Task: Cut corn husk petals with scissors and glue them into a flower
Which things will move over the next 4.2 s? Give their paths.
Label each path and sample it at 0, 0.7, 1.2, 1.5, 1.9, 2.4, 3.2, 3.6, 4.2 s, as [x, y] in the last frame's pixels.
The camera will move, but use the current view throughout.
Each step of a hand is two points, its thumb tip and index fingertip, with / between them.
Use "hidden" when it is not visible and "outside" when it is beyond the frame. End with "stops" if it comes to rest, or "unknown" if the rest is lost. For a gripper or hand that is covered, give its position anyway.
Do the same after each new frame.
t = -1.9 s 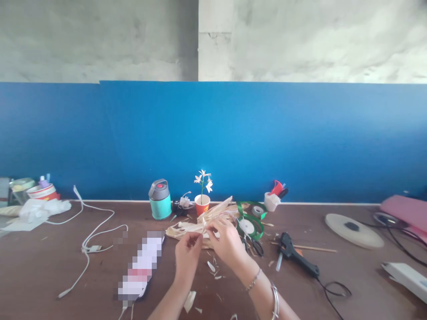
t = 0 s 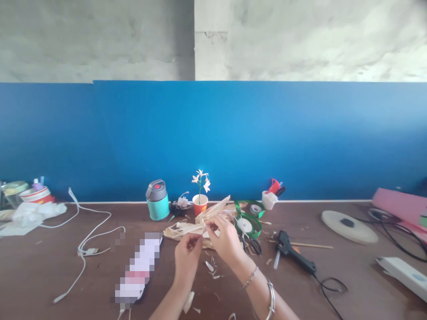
small corn husk flower: [203, 225] [199, 224] [196, 223] [189, 219] [191, 219] [200, 222] [206, 232] stops
black hot glue gun: [288, 247] [288, 247] [288, 247] [288, 247] [288, 247] [285, 245] [228, 221] [223, 218] [222, 217]
left hand: [201, 237]/[202, 240] [198, 233]/[198, 235] [198, 232]/[199, 237] [193, 230]/[192, 231] [194, 230]/[194, 233] [202, 231]/[203, 241] [202, 234]/[202, 243] [203, 234]/[202, 245] [204, 235]/[203, 247]
right hand: [211, 227]/[206, 228] [212, 224]/[210, 220] [204, 231]/[201, 230] [209, 239]/[205, 243] [233, 246]/[230, 250] [300, 259]/[293, 252] [211, 232]/[213, 228] [207, 230]/[211, 226] [207, 232]/[211, 227]

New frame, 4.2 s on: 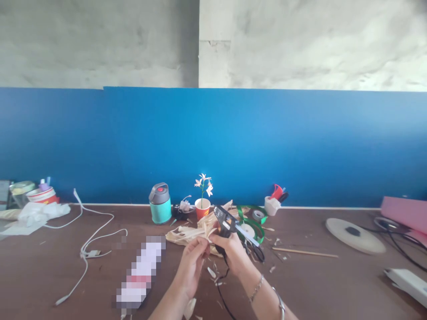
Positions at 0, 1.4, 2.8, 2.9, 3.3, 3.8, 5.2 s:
left hand: [207, 240]/[205, 252] [208, 241]/[206, 253] [202, 238]/[201, 247] [202, 238]/[201, 247] [203, 238]/[201, 247] [204, 238]/[206, 237] [210, 243]/[210, 241]

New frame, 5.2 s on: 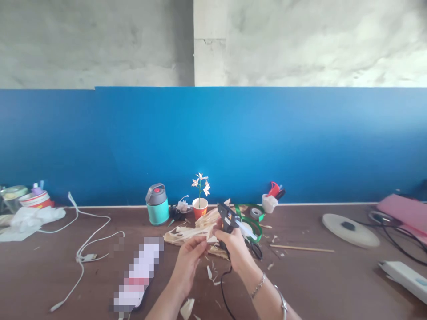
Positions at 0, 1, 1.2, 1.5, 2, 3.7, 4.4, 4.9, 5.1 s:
small corn husk flower: [211, 236] [195, 223] [195, 224] [196, 224] [196, 224] [196, 224] [192, 223] [197, 223] [197, 223]
black hot glue gun: [228, 220] [212, 238] [212, 238] [211, 238] [211, 238] hidden [235, 226] [283, 248] [286, 251]
left hand: [208, 242]/[208, 241] [195, 234]/[195, 238] [195, 234]/[195, 238] [195, 234]/[195, 239] [195, 234]/[195, 240] [195, 235]/[196, 239] [192, 233]/[193, 234] [197, 234]/[200, 235] [197, 234]/[199, 237]
right hand: [214, 232]/[217, 226] [212, 242]/[215, 248] [213, 243]/[216, 249] stops

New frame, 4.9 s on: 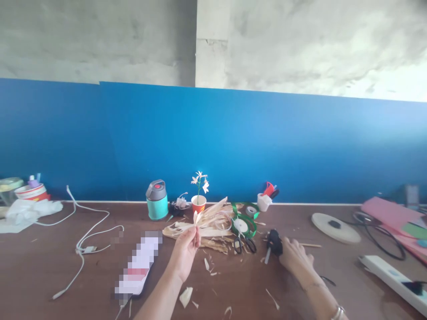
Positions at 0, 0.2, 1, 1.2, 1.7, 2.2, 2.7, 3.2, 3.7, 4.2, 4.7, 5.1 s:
small corn husk flower: [196, 219] [196, 218] [197, 220] [197, 221] [200, 221] [200, 221] [201, 221] [197, 220] [183, 215] [188, 216] [189, 218] [194, 219]
corn husk petal: [206, 264] [206, 264] [205, 225] [204, 223] [202, 223] [202, 223] [203, 223] hidden hidden hidden hidden hidden
left hand: [196, 229]/[199, 230] [196, 228]/[198, 231] [194, 227]/[196, 233] [196, 228]/[197, 236] [198, 228]/[199, 238] [198, 229]/[200, 236] [198, 229]/[201, 237] [194, 227]/[196, 235] [183, 223]/[184, 228] [186, 225]/[188, 229] [188, 226]/[190, 229] [193, 227]/[194, 232]
right hand: [287, 251]/[281, 246] [251, 244]/[244, 237] [213, 228]/[205, 228] [209, 224]/[203, 223] [209, 226]/[206, 228] [208, 227]/[206, 228] [209, 227]/[205, 228] [209, 224]/[207, 225] [193, 248]/[192, 247] [197, 250]/[194, 250] [198, 238]/[200, 238] [204, 229]/[203, 228]

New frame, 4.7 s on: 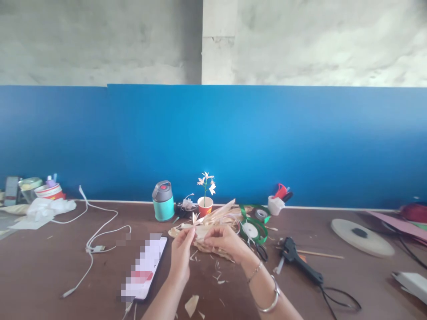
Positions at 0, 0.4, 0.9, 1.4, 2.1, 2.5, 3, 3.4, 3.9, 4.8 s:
small corn husk flower: [195, 220] [201, 222] [204, 224] stops
left hand: [195, 229]/[196, 232] [199, 231]/[200, 235] [203, 233]/[204, 239] [203, 233]/[204, 238] [206, 234]/[207, 243] [209, 236]/[209, 235] [206, 236]/[206, 234] [205, 235]/[206, 233] [202, 234]/[203, 231] [202, 234]/[202, 230]
right hand: [205, 242]/[207, 243] [210, 233]/[210, 232] [212, 230]/[206, 230] [220, 230]/[216, 235] [207, 232]/[213, 235] [211, 234]/[211, 234] [212, 235]/[210, 235] [211, 233]/[210, 228] [206, 232]/[210, 237] [205, 230]/[206, 237]

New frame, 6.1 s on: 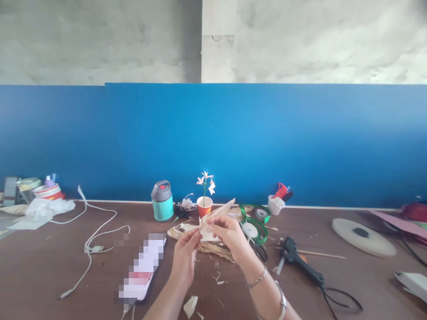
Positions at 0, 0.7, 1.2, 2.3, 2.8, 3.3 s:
right hand: [209, 226]/[208, 225] [211, 232]/[205, 231] stops

